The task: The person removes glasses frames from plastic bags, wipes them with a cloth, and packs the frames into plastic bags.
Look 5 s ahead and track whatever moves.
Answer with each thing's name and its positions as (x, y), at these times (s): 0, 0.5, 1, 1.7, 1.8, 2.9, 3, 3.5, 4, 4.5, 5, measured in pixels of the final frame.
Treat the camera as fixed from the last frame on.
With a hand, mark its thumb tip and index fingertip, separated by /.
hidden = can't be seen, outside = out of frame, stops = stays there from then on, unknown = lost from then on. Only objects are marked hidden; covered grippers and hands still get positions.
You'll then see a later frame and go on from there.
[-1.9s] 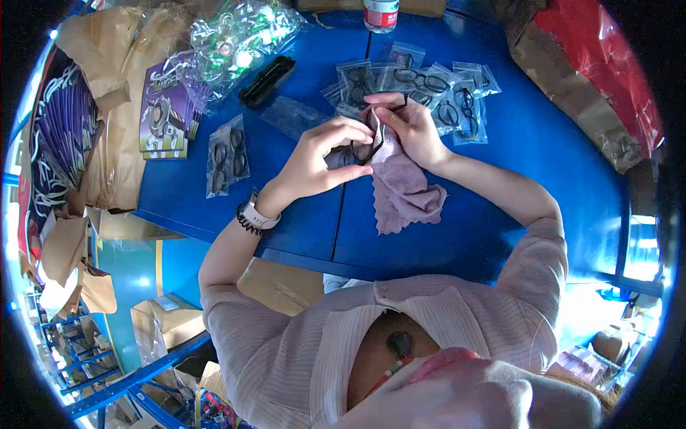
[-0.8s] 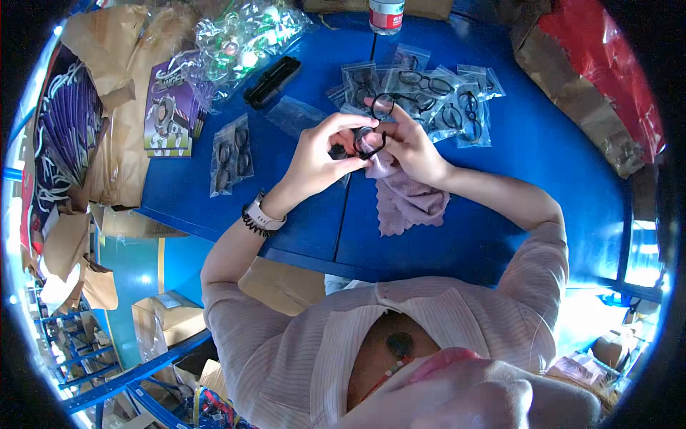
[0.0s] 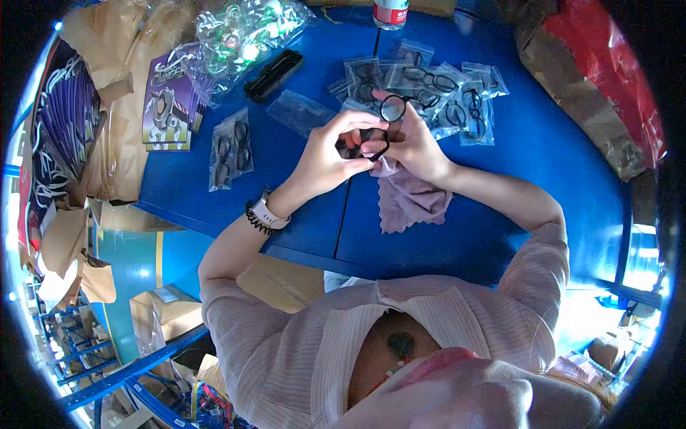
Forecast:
black round glasses frames: (383, 127) (382, 125) (360, 120) (365, 119) (365, 121) (372, 122) (372, 122) (374, 121) (375, 120) (378, 111) (381, 107)
clear plastic zip bag: (299, 112) (299, 112) (299, 112) (299, 112) (299, 112) (307, 129) (311, 135) (306, 126) (305, 115) (326, 120) (333, 122)
left hand: (368, 166)/(376, 121) (369, 167)/(376, 118) (357, 150)/(363, 109) (359, 139)/(367, 110) (358, 134)/(365, 107) (315, 153)/(333, 115) (313, 154)/(331, 118) (312, 148)/(325, 101) (311, 137)/(322, 89) (332, 140)/(344, 97) (341, 140)/(347, 95)
right hand: (375, 132)/(375, 93) (374, 137)/(375, 95) (378, 140)/(372, 101) (386, 113)/(369, 116) (386, 117)/(368, 118) (390, 114)/(377, 96) (392, 113)/(378, 96) (392, 112)/(380, 97) (393, 111)/(380, 97) (395, 106)/(385, 90) (397, 104)/(391, 87)

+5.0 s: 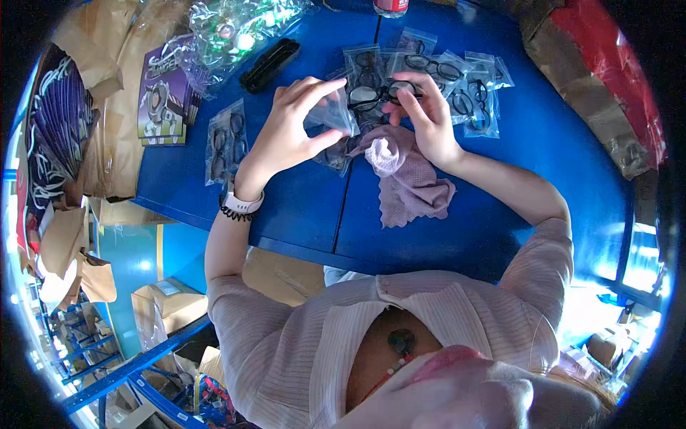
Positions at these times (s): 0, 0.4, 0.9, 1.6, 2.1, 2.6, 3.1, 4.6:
black round glasses frames: (383, 97) (383, 100) (376, 113) (379, 108) (376, 117) (372, 124) (368, 101) (366, 116)
clear plastic zip bag: (331, 114) (336, 113) (343, 128) (347, 121) (343, 122) (340, 136) (336, 113) (333, 130)
left hand: (340, 132)/(347, 85) (338, 128)/(347, 81) (345, 139)/(350, 83) (363, 143)/(359, 84) (364, 144)/(371, 91) (356, 146)/(362, 86) (344, 135)/(346, 76) (346, 149)/(353, 95)
right hand: (400, 94)/(393, 77) (395, 102)/(394, 79) (384, 118)/(378, 94) (384, 114)/(382, 89) (389, 122)/(378, 97) (381, 128)/(368, 108) (390, 102)/(381, 88) (384, 119)/(371, 105)

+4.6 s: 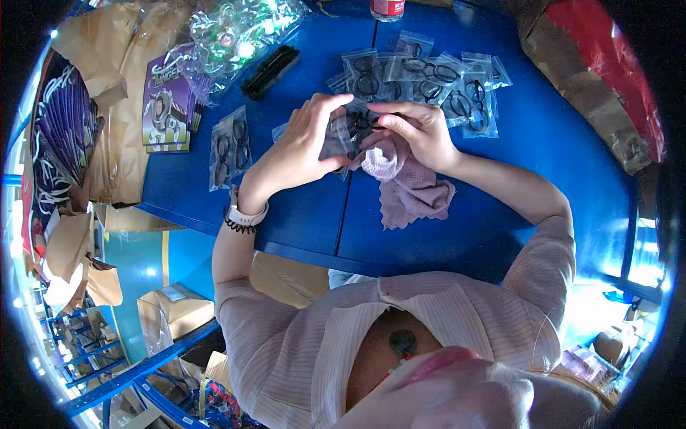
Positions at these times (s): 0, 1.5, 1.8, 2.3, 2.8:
black round glasses frames: (364, 120) (359, 126) (361, 121) (358, 126) (354, 136)
clear plastic zip bag: (331, 134) (340, 131) (341, 131) (340, 152) (336, 168)
left hand: (345, 153)/(351, 100) (355, 154)/(340, 117) (360, 154)/(347, 119) (368, 144)/(362, 113) (351, 127)/(357, 105)
right hand: (382, 122)/(369, 109) (382, 121)/(362, 113) (384, 124)/(368, 108) (372, 130)/(368, 108) (368, 151)/(360, 107)

